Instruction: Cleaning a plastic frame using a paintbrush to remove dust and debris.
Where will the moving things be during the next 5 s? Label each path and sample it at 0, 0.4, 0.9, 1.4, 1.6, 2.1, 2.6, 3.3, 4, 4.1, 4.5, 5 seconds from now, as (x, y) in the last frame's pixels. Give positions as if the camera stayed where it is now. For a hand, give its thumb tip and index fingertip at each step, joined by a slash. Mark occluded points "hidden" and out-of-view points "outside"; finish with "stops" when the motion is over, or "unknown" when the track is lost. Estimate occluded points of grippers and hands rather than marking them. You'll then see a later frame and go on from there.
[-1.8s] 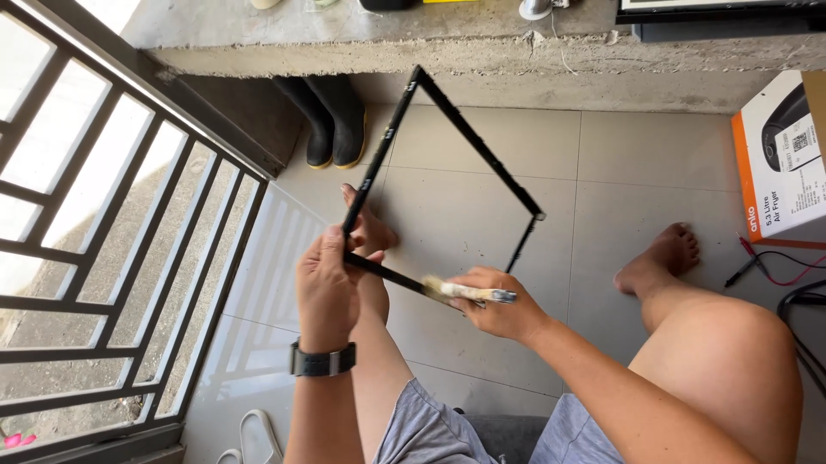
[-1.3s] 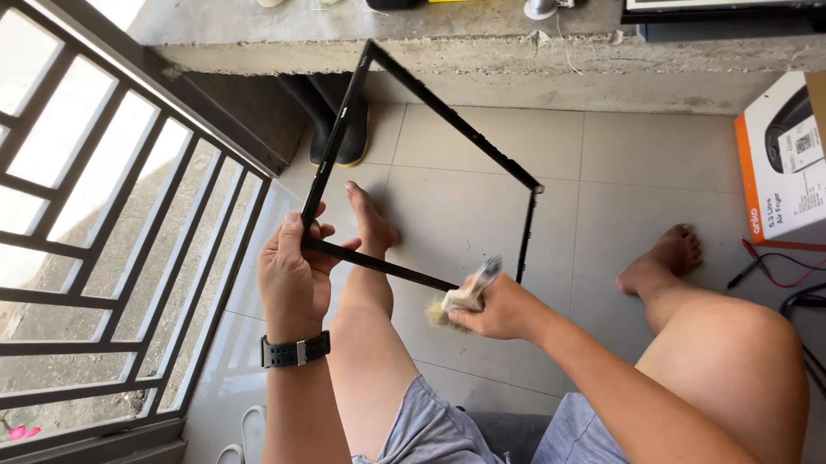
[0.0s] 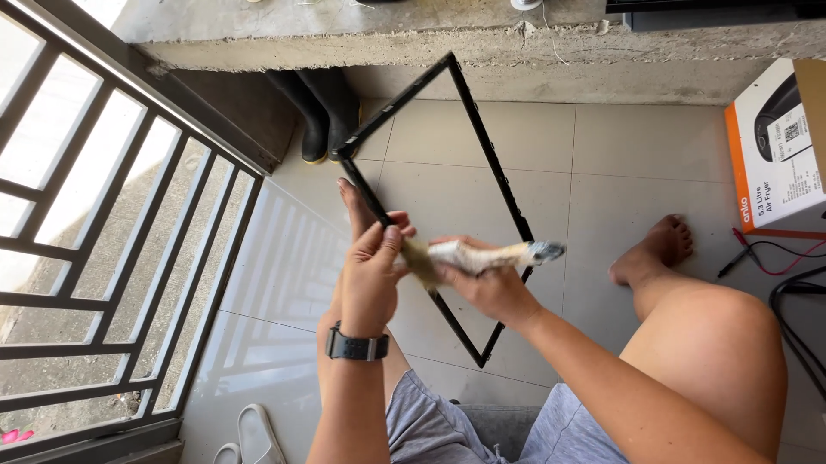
black rectangular plastic frame: (436, 206) (405, 218) (372, 194) (333, 191) (376, 226) (413, 217) (435, 209) (372, 226) (340, 224) (346, 223) (358, 210) (355, 228)
worn white paintbrush: (480, 258) (462, 269) (454, 305) (467, 264) (459, 282) (458, 277) (472, 249) (451, 298) (464, 280) (454, 299) (472, 306) (478, 302)
left hand: (393, 225)/(401, 214) (368, 227)/(377, 218) (319, 219)/(330, 212) (262, 219)/(273, 210) (286, 221)/(298, 213) (395, 234)/(411, 233) (390, 231)/(408, 226) (344, 234)/(363, 232) (340, 235)/(354, 235) (335, 233)/(351, 233) (320, 239)/(340, 235) (325, 242)/(339, 239)
right hand: (434, 268)/(430, 247) (424, 284)/(417, 261) (431, 315)/(417, 297) (440, 281)/(439, 269) (431, 278)/(424, 256) (433, 270)/(435, 246) (442, 254)/(446, 264) (427, 322)/(434, 334) (437, 302)/(454, 315) (434, 317)/(459, 326) (453, 333)/(447, 318) (465, 326)/(451, 317)

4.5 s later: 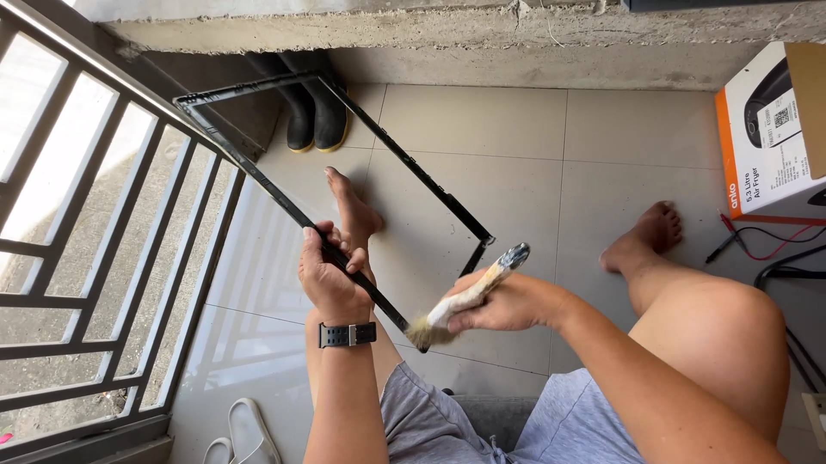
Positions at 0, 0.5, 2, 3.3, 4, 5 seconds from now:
black rectangular plastic frame: (346, 200) (343, 219) (419, 183) (400, 191) (361, 207) (303, 235)
worn white paintbrush: (465, 298) (471, 294) (448, 287) (455, 308) (456, 286) (693, 219)
left hand: (307, 231)/(328, 227) (312, 234)/(326, 231) (353, 251)/(369, 238) (361, 283)/(366, 302) (303, 292)/(317, 266) (251, 273)/(252, 264)
right hand: (446, 326)/(439, 310) (458, 318)/(444, 310) (423, 281)/(420, 246) (439, 323)/(428, 317) (439, 308)/(432, 299) (637, 211)/(643, 223)

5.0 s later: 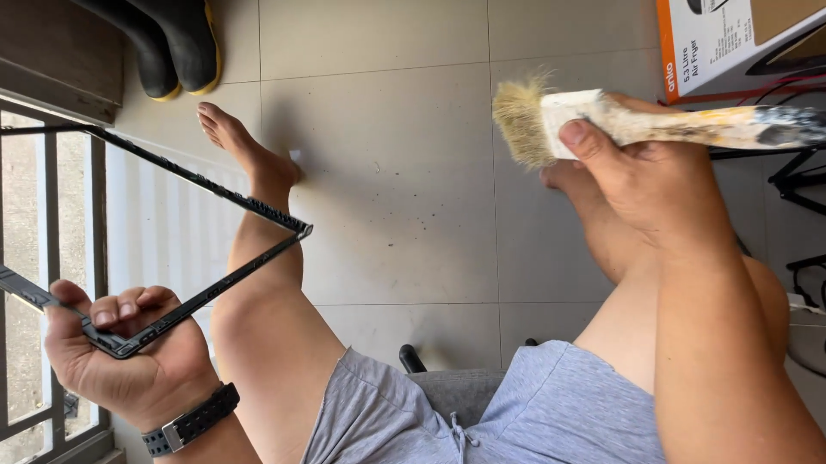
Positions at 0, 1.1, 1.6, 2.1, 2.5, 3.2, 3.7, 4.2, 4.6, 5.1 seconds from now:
black rectangular plastic frame: (136, 232) outside outside outside outside outside outside outside outside outside
worn white paintbrush: (639, 125) (537, 132) (411, 186) (222, 237) (190, 289) (300, 103) (419, 218) (355, 138) (356, 187) (327, 216)
left hand: (59, 309)/(60, 293) (33, 433)/(7, 378) (33, 339)/(32, 284) outside outside outside outside outside outside outside
right hand: (570, 125)/(578, 138) (491, 153)/(496, 121) (378, 211)/(367, 173) (212, 266)/(175, 257) (186, 299)/(144, 299) (276, 130)/(271, 104) (416, 224)/(427, 222) (360, 156)/(353, 148) (362, 192)/(354, 181) (333, 222)/(325, 210)

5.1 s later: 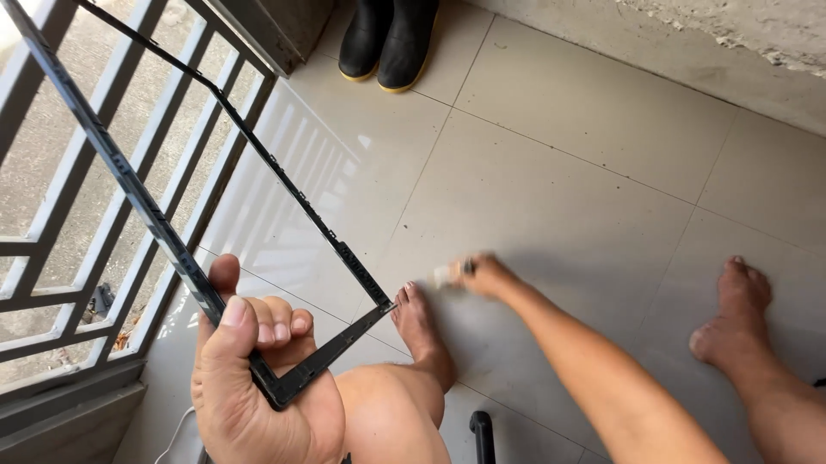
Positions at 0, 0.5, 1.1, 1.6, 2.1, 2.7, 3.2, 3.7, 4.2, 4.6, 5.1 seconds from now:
black rectangular plastic frame: (206, 200) (224, 165) (277, 156) (291, 166) (310, 161) (271, 182) (332, 190) (405, 199) (395, 197) (432, 167) (466, 238)
worn white paintbrush: (454, 272) (471, 266) (564, 271) (585, 267) (623, 246) (656, 159) (658, 204) (553, 248) (521, 198) (575, 168) (702, 182)
left hand: (235, 311)/(230, 260) (245, 285)/(246, 236) (253, 243)/(249, 205) (256, 242)/(251, 202) (243, 227)/(253, 191) (419, 285)/(422, 289) unknown
right hand: (457, 281)/(455, 266) (477, 270)/(470, 257) (565, 263)/(568, 259) (594, 263)/(596, 268) (679, 230)/(677, 222) (655, 184)/(662, 170) (661, 230)/(646, 216) (547, 241)/(546, 235) (526, 215)/(521, 201) (591, 168)/(589, 163) (720, 202)/(719, 195)

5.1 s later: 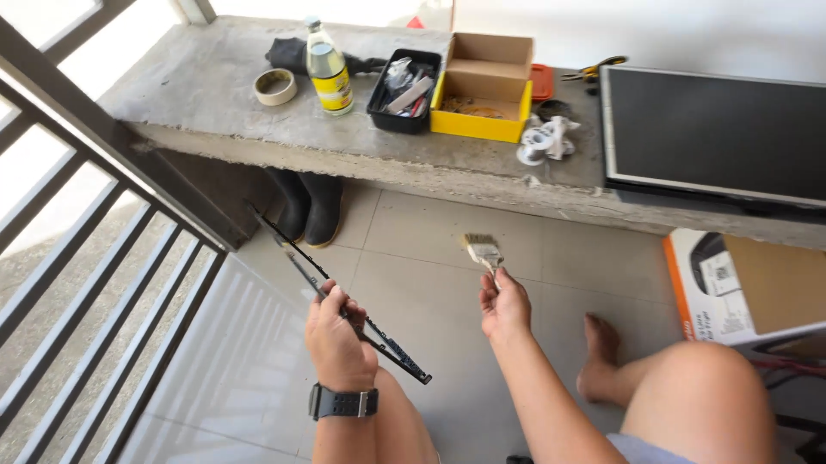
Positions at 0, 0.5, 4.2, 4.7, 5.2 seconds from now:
black rectangular plastic frame: (338, 303) (365, 319) hidden hidden (528, 244)
worn white paintbrush: (488, 258) (512, 269) outside stops
left hand: (336, 293)/(333, 286) (364, 306)/(361, 301) unknown
right hand: (500, 266)/(500, 263) (542, 290)/(540, 286) outside outside outside

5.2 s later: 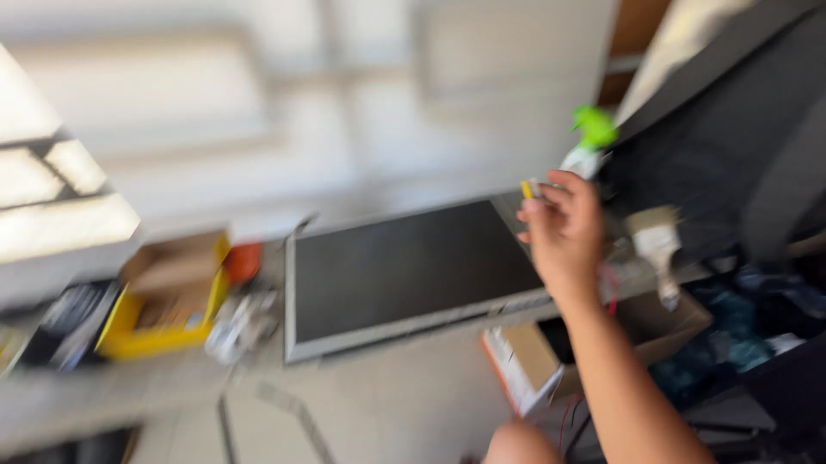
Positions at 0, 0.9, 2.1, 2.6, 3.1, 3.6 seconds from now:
black rectangular plastic frame: (271, 432) outside outside outside outside outside
small yellow utility knife: (528, 192) outside outside outside outside outside
left hand: (277, 461)/(280, 437) outside outside outside outside outside
right hand: (529, 208)/(541, 184) outside outside outside outside outside

